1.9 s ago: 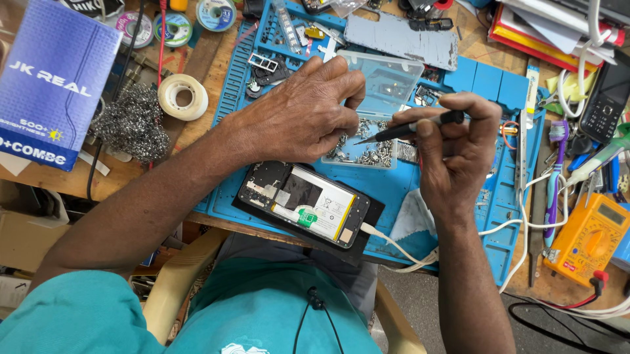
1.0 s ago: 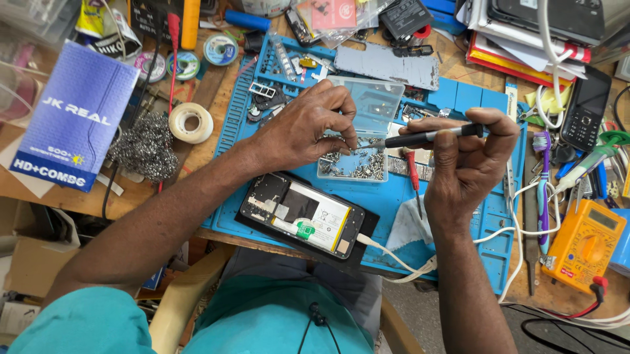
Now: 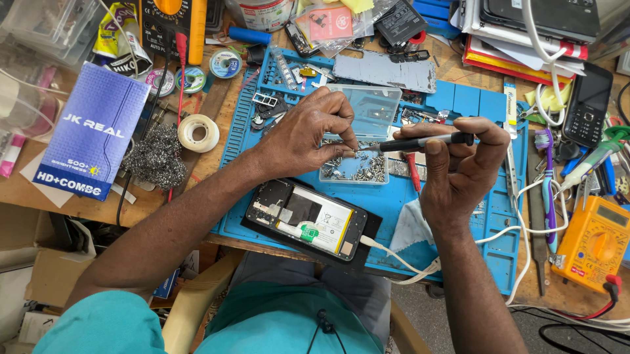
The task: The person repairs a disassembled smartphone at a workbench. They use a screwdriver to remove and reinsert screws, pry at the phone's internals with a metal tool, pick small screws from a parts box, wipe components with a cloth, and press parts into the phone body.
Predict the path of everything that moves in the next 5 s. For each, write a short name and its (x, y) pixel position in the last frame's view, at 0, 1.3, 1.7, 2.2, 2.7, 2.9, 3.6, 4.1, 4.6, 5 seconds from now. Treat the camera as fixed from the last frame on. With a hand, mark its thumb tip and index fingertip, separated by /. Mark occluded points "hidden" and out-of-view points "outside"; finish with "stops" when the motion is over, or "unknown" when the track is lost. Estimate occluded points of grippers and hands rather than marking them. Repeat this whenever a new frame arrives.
black precision screwdriver: (416, 144) (359, 188) (334, 184) (314, 191) (173, 302) outside hidden hidden hidden hidden
smartphone with back cover removed: (307, 218) (304, 221) (292, 219) (278, 225) (186, 339) outside hidden hidden hidden hidden
left hand: (353, 162)/(350, 151) (229, 258)/(234, 241) (215, 279)/(219, 246) (189, 289)/(192, 256) outside unknown
right hand: (432, 144)/(457, 133) (284, 231)/(325, 211) (250, 224)/(272, 203) (219, 236)/(231, 214) outside unknown

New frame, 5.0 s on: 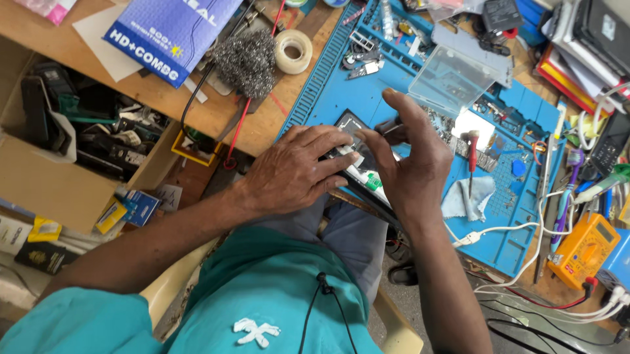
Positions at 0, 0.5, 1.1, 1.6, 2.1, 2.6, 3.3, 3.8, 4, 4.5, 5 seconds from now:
black precision screwdriver: (388, 129) (389, 130) (342, 118) (488, 159) (459, 176) stops
smartphone with back cover removed: (365, 165) (364, 165) (232, 176) (233, 191) (257, 190) (360, 217) (420, 231) (589, 295) hidden hidden outside
white charging cable: (471, 238) (471, 238) (471, 238) (471, 238) (428, 256) (367, 281) (364, 291) (420, 331) outside (419, 297) outside
left hand: (340, 187)/(355, 159) (342, 188)/(355, 160) (204, 209)/(216, 168) (164, 191)/(187, 124) (188, 165)/(211, 129) (198, 105)/(361, 121) (375, 112)/(542, 220) outside unknown
right hand: (365, 135)/(389, 93) (369, 142)/(393, 101) (228, 134)/(223, 68) (439, 197)/(458, 163) (309, 252)/(325, 204) (397, 298)/(412, 251) (406, 292)/(422, 242) outside/(538, 313) outside outside outside

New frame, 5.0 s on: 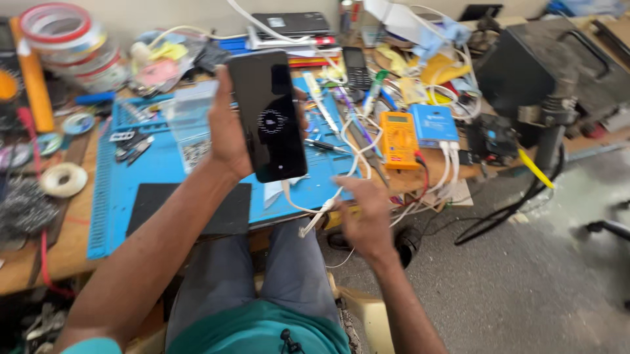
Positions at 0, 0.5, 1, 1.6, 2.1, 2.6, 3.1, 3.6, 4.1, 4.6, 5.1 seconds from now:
black precision screwdriver: (327, 147) (308, 133) (292, 76) (295, 81) stops
smartphone with back cover removed: (268, 116) (255, 115) (247, 78) (250, 84) (249, 83) (250, 84) (248, 83) (250, 83) (250, 84) (250, 84) (254, 88)
white charging cable: (326, 206) (307, 187) (290, 137) (282, 151) (282, 151) (282, 151) (282, 151) (282, 151) (282, 151) (282, 151) (285, 156)
left hand: (215, 66)/(293, 84) (217, 75)/(274, 79) (216, 53)/(266, 55) (220, 56)/(270, 60) (222, 58)/(273, 62) (223, 58)/(273, 64) (217, 53)/(270, 59) (216, 52)/(268, 56) (218, 54)/(268, 56) (217, 54)/(268, 56) (241, 61)/(251, 60)
right hand: (330, 203)/(335, 178) (318, 141)/(317, 132) (303, 98)/(304, 87) (283, 123)/(301, 90) (276, 122)/(296, 80) (276, 123)/(295, 87) (280, 122)/(297, 91) (283, 122)/(299, 93) (279, 129)/(295, 94) (277, 127)/(294, 96) (279, 127)/(284, 114)

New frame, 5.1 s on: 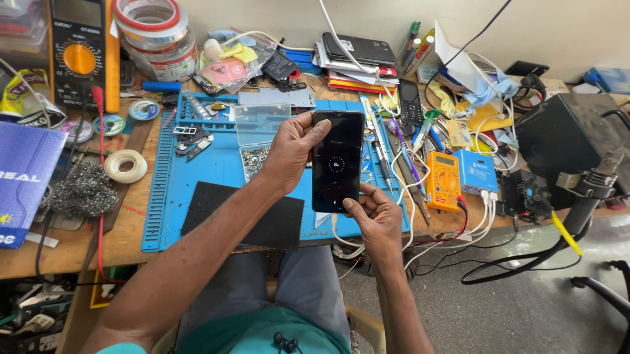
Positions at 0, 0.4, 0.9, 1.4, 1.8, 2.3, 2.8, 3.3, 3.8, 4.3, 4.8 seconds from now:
smartphone with back cover removed: (337, 162) (339, 173) (343, 189) (244, 207) (251, 210) (249, 209) stops
red-handled screwdriver: hidden hidden hidden (317, 162) (317, 162) (333, 149) (365, 159) (353, 164) (354, 162) (349, 158) (344, 155)
white charging cable: (356, 251) (351, 254) (354, 256) (352, 225) (358, 225) stops
left hand: (326, 125)/(336, 124) (329, 138)/(339, 136) (324, 144)/(337, 140) (213, 214)/(204, 176) (237, 247)/(227, 199) (251, 263)/(243, 208) (266, 256)/(270, 210) (287, 265)/(290, 218) (269, 269)/(272, 229) (229, 254)/(234, 220) (224, 235)/(225, 208)
right hand: (345, 201)/(351, 183) (342, 209)/(345, 190) (349, 223)/(353, 205) (275, 226)/(263, 213) (315, 188)/(313, 175) (340, 156)/(336, 141) (358, 170)/(383, 130) (351, 177)/(366, 136) (357, 175)/(370, 135) (394, 152)/(396, 147) (379, 166)/(381, 157)

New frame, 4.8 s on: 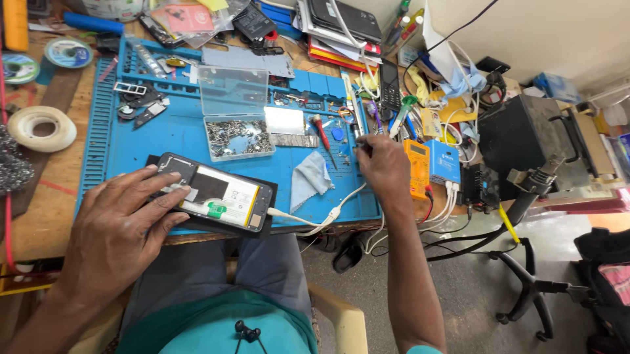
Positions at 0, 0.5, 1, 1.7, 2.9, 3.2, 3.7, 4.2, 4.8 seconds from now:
long metal tweezers: hidden hidden (409, 163) (328, 239) (286, 243) (293, 237) (291, 229) (288, 226) (275, 217)
left hand: (182, 220)/(184, 189) (162, 210)/(155, 182) (164, 237)/(161, 215) (191, 213)/(171, 163) (192, 207)/(173, 162) stops
right hand: (355, 150)/(357, 141) (363, 143)/(368, 123) (412, 170)/(420, 167) (290, 234)/(288, 226) (249, 232)/(245, 225) (252, 227)/(247, 219) (246, 222)/(243, 217) (240, 218)/(236, 213) (235, 215)/(232, 209)

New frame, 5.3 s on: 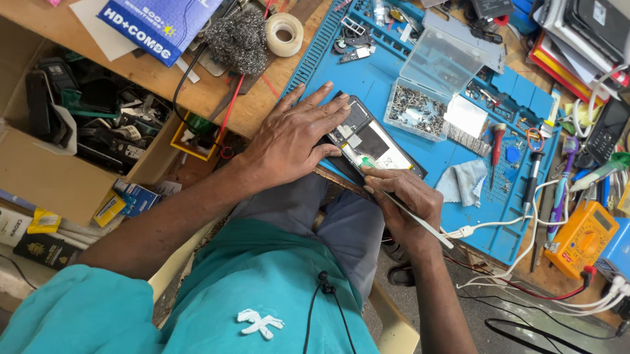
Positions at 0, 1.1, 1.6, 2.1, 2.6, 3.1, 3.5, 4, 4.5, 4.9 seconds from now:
long metal tweezers: (409, 212) (421, 203) (444, 223) (441, 227) (443, 233) (431, 252) (410, 206) (408, 206) (407, 205) (398, 193)
left hand: (336, 154)/(346, 108) (335, 158)/(354, 128) (341, 164)/(353, 160) (343, 163)/(353, 154) (327, 174)/(321, 164) (306, 188)/(295, 195) (317, 162)/(332, 118) (315, 156)/(330, 120) (312, 154)/(331, 119) (310, 151)/(330, 119)
right hand: (367, 187)/(367, 183) (377, 179)/(378, 168) (406, 196)/(412, 192) (401, 200)/(406, 196) (401, 209)/(408, 203) (392, 232)/(399, 223) (368, 181)/(371, 171) (367, 180)/(369, 173) (363, 176)/(366, 173) (358, 170)/(359, 162)

